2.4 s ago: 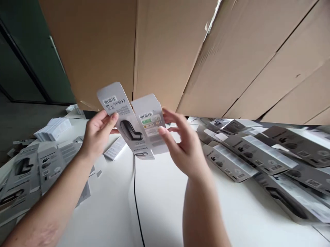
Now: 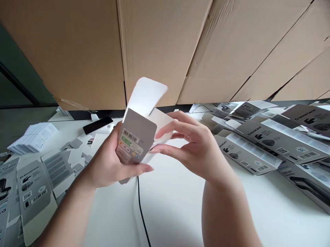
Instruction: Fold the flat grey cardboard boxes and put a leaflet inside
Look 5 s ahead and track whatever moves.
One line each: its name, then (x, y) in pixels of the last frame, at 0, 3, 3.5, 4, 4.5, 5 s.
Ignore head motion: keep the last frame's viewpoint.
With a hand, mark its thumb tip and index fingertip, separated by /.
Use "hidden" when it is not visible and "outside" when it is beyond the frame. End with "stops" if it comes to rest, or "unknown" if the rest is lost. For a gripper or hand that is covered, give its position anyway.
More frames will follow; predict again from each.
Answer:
grey SilverCrest cardboard box: (139, 136) hidden (124, 140) (125, 142) (134, 140) (131, 135)
right hand: (146, 150)/(153, 137) (150, 151)/(149, 141) (138, 160)/(132, 134) (130, 179)/(128, 149) (131, 179)/(131, 152) (116, 197)/(124, 143)

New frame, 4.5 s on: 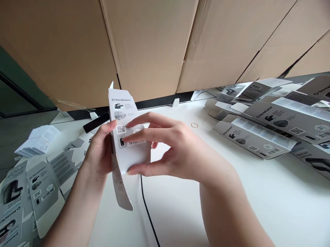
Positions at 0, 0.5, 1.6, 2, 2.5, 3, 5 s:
grey SilverCrest cardboard box: (128, 134) (123, 129) (118, 130) (123, 131) (98, 131) (101, 117) (72, 115)
left hand: (122, 116)/(133, 117) (118, 110)/(133, 119) unknown
right hand: (128, 172)/(125, 145) (111, 192)/(116, 138) (114, 195)/(137, 166) (132, 130)/(126, 136) (111, 167)/(119, 128) (126, 145)/(132, 131) (119, 146)/(105, 130)

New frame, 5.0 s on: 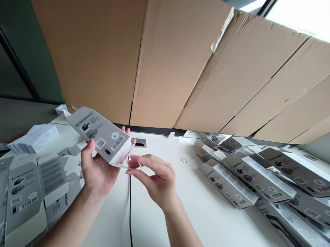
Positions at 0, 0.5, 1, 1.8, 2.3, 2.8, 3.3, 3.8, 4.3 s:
grey SilverCrest cardboard box: (101, 136) (113, 147) (115, 149) (126, 155) (123, 153) (125, 153) (130, 154) (132, 157) (137, 160)
left hand: (96, 134)/(110, 126) (102, 130)/(114, 131) unknown
right hand: (128, 170)/(128, 158) (134, 176)/(124, 173) (137, 173)/(129, 170) (138, 177)/(141, 176) (138, 172)/(145, 166) (143, 177)/(145, 172) (138, 175)/(145, 167) (129, 186)/(140, 170) (144, 201)/(147, 178)

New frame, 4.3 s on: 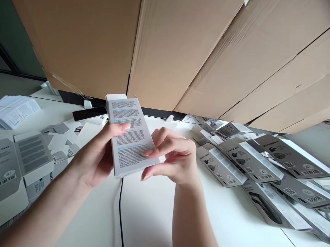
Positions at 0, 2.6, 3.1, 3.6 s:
grey SilverCrest cardboard box: (131, 136) hidden (78, 94) (105, 145)
folded white leaflet: hidden (144, 127) (161, 132) (179, 89)
right hand: (139, 183)/(145, 157) (159, 122)/(139, 122) (161, 121)/(158, 117) (215, 72)/(243, 48)

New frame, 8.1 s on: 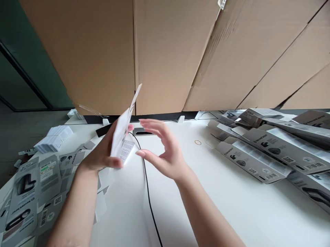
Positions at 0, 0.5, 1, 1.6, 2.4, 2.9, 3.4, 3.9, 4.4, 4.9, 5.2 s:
grey SilverCrest cardboard box: hidden (138, 152) (139, 150) (146, 152) (127, 129) (134, 130) (142, 138) (117, 131) (125, 128) (122, 128) (121, 128)
right hand: (132, 157)/(139, 130) (153, 150)/(164, 114) (167, 143)/(180, 124) (169, 192)/(163, 149) (149, 173)/(151, 125) (150, 153)/(146, 134) (164, 143)/(156, 142) (146, 161)/(152, 146) (138, 152)/(147, 151) (163, 162)/(156, 131) (152, 159)/(152, 140)

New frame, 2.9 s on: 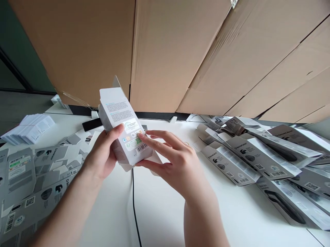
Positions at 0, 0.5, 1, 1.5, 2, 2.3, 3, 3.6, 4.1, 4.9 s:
grey SilverCrest cardboard box: (125, 130) (132, 140) (104, 130) (114, 128) (110, 127) (109, 127) (110, 130) (115, 134) (118, 134) (119, 134)
left hand: (123, 122)/(127, 116) (137, 127)/(134, 125) (81, 117)/(104, 109) (97, 114)/(126, 115) (92, 111)/(105, 112) (99, 114)/(105, 115) (103, 120)/(110, 117) (105, 119)/(112, 120) (106, 118)/(116, 122) (106, 117)/(116, 119)
right hand: (139, 156)/(137, 137) (155, 147)/(147, 145) (134, 167)/(143, 148) (127, 154)/(136, 153) (152, 169)/(148, 134) (141, 164)/(143, 143) (138, 159)/(138, 146) (145, 147)/(149, 159) (136, 170)/(145, 143) (148, 179)/(146, 142)

